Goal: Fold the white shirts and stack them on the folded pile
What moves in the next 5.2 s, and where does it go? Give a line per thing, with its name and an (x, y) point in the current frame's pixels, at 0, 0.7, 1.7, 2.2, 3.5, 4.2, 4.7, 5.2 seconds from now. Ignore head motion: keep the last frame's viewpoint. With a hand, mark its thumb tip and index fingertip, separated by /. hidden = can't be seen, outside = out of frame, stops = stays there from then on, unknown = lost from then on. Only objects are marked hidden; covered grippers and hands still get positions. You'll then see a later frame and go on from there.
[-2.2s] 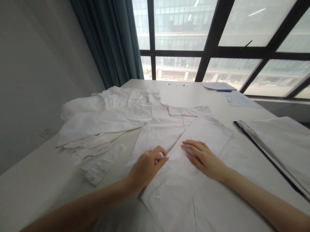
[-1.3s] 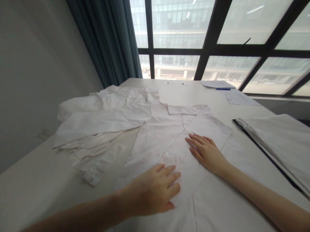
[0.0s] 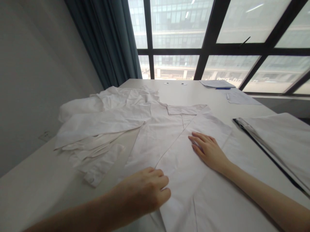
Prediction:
left hand: (159, 199)/(157, 202) (175, 206)/(190, 187) (122, 121)/(127, 116) (91, 114)/(86, 119) unknown
right hand: (193, 145)/(189, 138) (191, 151)/(183, 142) (211, 131)/(208, 127) (212, 131)/(209, 126) (211, 132)/(206, 126) (194, 167)/(190, 170) (194, 169)/(184, 163) (217, 174)/(194, 157)

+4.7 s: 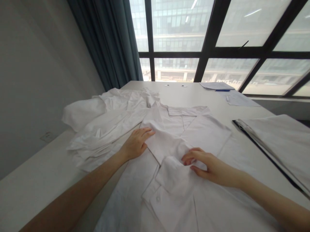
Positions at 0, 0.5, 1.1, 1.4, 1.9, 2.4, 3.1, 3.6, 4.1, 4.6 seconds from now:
left hand: (143, 142)/(154, 134) (147, 141)/(156, 135) (146, 140)/(151, 129) (146, 139)/(151, 129) (149, 135)/(150, 123) (145, 124)/(150, 119) (139, 122)/(145, 116) (143, 124)/(152, 120) (157, 135)/(165, 133) (157, 132)/(162, 130)
right hand: (195, 169)/(184, 163) (217, 174)/(195, 158) (213, 155)/(225, 161) (204, 152)/(209, 154) (194, 142)/(186, 132) (171, 121)/(169, 117) (173, 121)/(167, 116) (171, 122)/(166, 117) (160, 109)/(162, 102) (171, 110)/(168, 105)

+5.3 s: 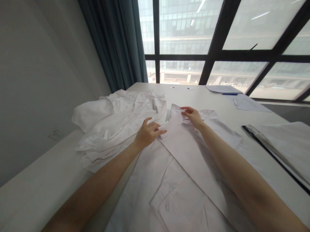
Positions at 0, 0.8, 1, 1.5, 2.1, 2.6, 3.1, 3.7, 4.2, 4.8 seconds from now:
left hand: (157, 128)/(166, 131) (157, 128)/(163, 125) (158, 128)/(161, 127) (151, 128)/(157, 121) (148, 125)/(155, 124) (150, 124)/(152, 125) (152, 122)/(152, 124) (156, 116)/(159, 112) (165, 122)/(165, 116) (166, 122)/(164, 115)
right hand: (182, 112)/(181, 109) (167, 122)/(163, 117) (167, 121)/(163, 118) (169, 122)/(164, 120) (165, 125)/(160, 122) (165, 125)/(162, 120) (169, 122)/(165, 119) (173, 120)/(169, 117) (174, 120)/(169, 118) (175, 129)/(171, 126)

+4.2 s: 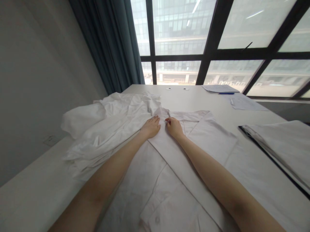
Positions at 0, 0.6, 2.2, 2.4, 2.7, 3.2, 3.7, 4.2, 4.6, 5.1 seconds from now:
white long-sleeved shirt: (186, 169) (186, 169) (182, 167) (183, 166) (182, 166) (183, 166) (184, 171) (185, 177) stops
left hand: (160, 125)/(160, 119) (161, 125)/(159, 117) (159, 112)/(160, 111) (157, 110)/(158, 108) (165, 115)/(165, 113) (167, 116)/(164, 111) (165, 131)/(165, 124) (163, 133)/(164, 125) (151, 130)/(154, 125) (142, 132)/(148, 125)
right hand: (169, 122)/(164, 120) (170, 132)/(166, 130) unknown

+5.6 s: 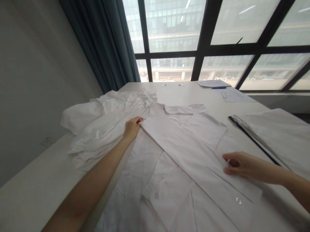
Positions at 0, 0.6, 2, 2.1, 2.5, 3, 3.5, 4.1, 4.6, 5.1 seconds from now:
left hand: (139, 123)/(144, 119) (138, 124)/(145, 120) (172, 154)/(178, 140) (172, 154)/(177, 140) (166, 156)/(168, 147) (157, 162)/(157, 165) (155, 155)/(153, 159) (155, 158)/(157, 154) (159, 172)/(168, 157) (152, 153)/(150, 155)
right hand: (224, 170)/(233, 170) (226, 169)/(241, 172) (206, 188)/(193, 181) (206, 184)/(195, 179) (214, 150)/(208, 148) (213, 150)/(210, 147) (213, 151)/(210, 148) (212, 151)/(209, 148) (216, 147)/(211, 142) (190, 122)/(186, 120)

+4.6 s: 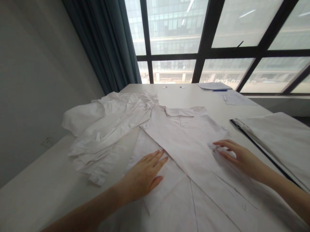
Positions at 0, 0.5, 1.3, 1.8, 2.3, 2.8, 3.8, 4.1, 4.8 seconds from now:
left hand: (160, 175)/(168, 160) (153, 155)/(151, 157) (162, 174)/(171, 160) (163, 177)/(174, 162) (164, 177)/(173, 160) (165, 183)/(173, 161) (163, 181)/(173, 163) (159, 167)/(169, 157) (159, 174)/(172, 166)
right hand: (217, 151)/(212, 145) (191, 124)/(187, 123) (186, 126)/(184, 125) (178, 144)/(171, 137) (182, 145)/(178, 134) (198, 171)/(190, 153) (220, 177)/(213, 173) (215, 169)/(213, 172) (214, 168)/(214, 172)

